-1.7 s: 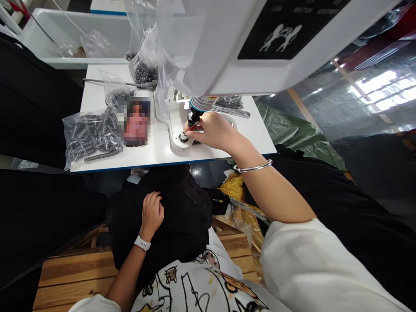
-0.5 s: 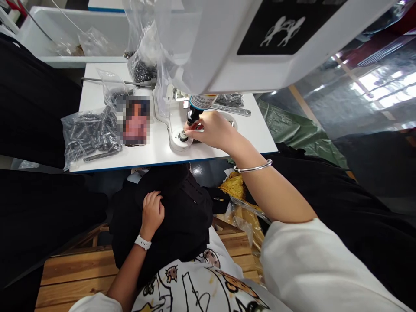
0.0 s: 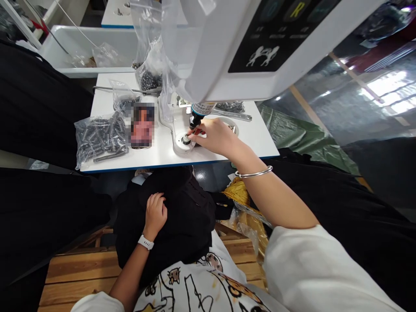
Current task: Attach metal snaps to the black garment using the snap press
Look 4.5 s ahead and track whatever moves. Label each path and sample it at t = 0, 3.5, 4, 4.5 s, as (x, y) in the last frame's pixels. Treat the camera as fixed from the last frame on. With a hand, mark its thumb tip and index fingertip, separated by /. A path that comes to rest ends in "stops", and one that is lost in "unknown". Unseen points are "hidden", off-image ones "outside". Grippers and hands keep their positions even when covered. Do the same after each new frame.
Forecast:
black garment: (173, 222) (319, 236) (259, 271) hidden
left hand: (162, 204)/(167, 200) (215, 306)/(211, 278) (213, 259)/(216, 224) unknown

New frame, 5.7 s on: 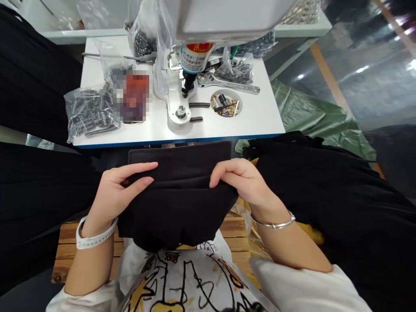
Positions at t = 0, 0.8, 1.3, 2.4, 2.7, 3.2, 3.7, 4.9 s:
black garment: (179, 195) (170, 183) (170, 191) (175, 174) (175, 178) (174, 181) (174, 176) (178, 161)
left hand: (150, 177)/(151, 165) (175, 155)/(170, 154) (177, 167)/(180, 157) (167, 135)/(165, 137) (173, 151)/(167, 136) (169, 157)/(167, 149) (162, 129)/(157, 140) (162, 100)/(162, 108)
right hand: (211, 173)/(206, 186) (191, 159)/(189, 153) (193, 163)/(194, 160) (205, 125)/(207, 128) (199, 134)/(210, 119) (206, 147)/(217, 120) (193, 146)/(193, 145) (193, 114)/(195, 98)

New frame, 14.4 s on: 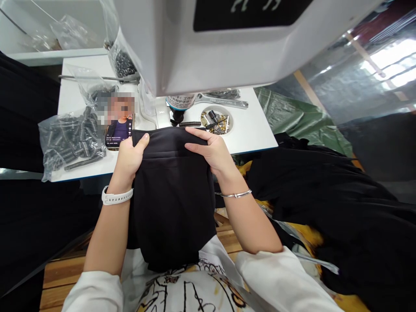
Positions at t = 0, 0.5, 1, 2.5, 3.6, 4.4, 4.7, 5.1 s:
black garment: (172, 198) (172, 199) (172, 204) (172, 266) (174, 278) (174, 274) (172, 274) (174, 267)
small metal snap: hidden hidden (172, 145) hidden hidden (161, 255) (160, 262) (172, 228)
left hand: (150, 135)/(150, 139) (150, 134)/(150, 140) (148, 144)/(149, 150) (159, 225)/(164, 222) (157, 236)/(162, 238) (151, 254)/(158, 268) (148, 263)/(156, 277) (144, 233)/(117, 219)
right hand: (185, 144)/(185, 128) (185, 145)/(185, 128) (188, 156)/(189, 137) (183, 228)/(172, 208) (191, 244)/(188, 259) (195, 267)/(194, 279) (194, 272)/(196, 285) (201, 232)/(205, 236)

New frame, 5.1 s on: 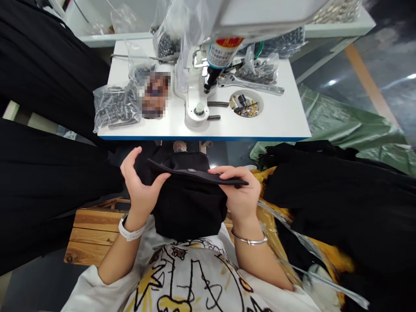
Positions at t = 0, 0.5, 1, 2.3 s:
black garment: (188, 198) (192, 193) (195, 195) (174, 208)
small metal snap: (191, 171) (197, 157) (201, 187) hidden
left hand: (166, 173)/(150, 155) (170, 169)/(171, 167) (164, 178)/(169, 184) (157, 174)/(166, 160)
right hand: (216, 178)/(220, 180) (222, 163)/(228, 161) (232, 178)/(237, 191) (188, 211)/(191, 209)

